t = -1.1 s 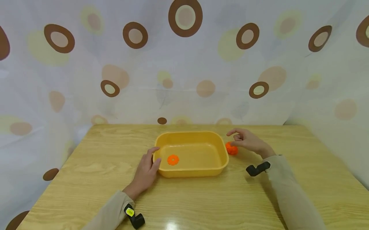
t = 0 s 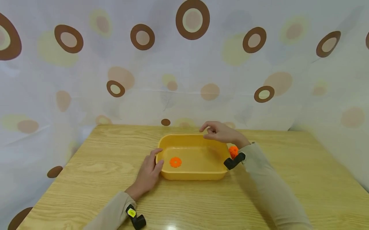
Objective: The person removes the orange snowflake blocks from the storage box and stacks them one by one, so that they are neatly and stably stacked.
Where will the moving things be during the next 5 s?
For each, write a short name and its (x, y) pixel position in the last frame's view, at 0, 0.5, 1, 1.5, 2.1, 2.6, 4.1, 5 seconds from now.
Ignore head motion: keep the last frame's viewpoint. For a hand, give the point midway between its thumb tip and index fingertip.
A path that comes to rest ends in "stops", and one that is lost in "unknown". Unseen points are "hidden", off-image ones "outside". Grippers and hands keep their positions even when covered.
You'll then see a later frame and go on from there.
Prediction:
orange snowflake block: (176, 162) (176, 162) (176, 162) (176, 162) (176, 162) (176, 162) (178, 158) (179, 148)
right hand: (206, 134) (196, 140) (187, 144) (184, 150) (182, 158) (181, 158) (187, 159) (184, 145)

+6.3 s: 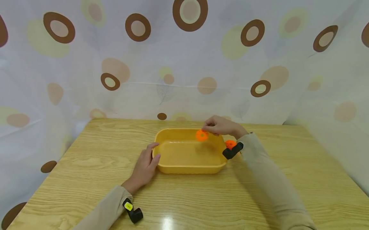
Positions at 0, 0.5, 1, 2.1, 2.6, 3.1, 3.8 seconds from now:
orange snowflake block: (202, 135) (211, 135) (219, 136) (232, 139) (231, 141) stops
right hand: (208, 132) (217, 131) (226, 132) (238, 137) (237, 139) (238, 140) (244, 144)

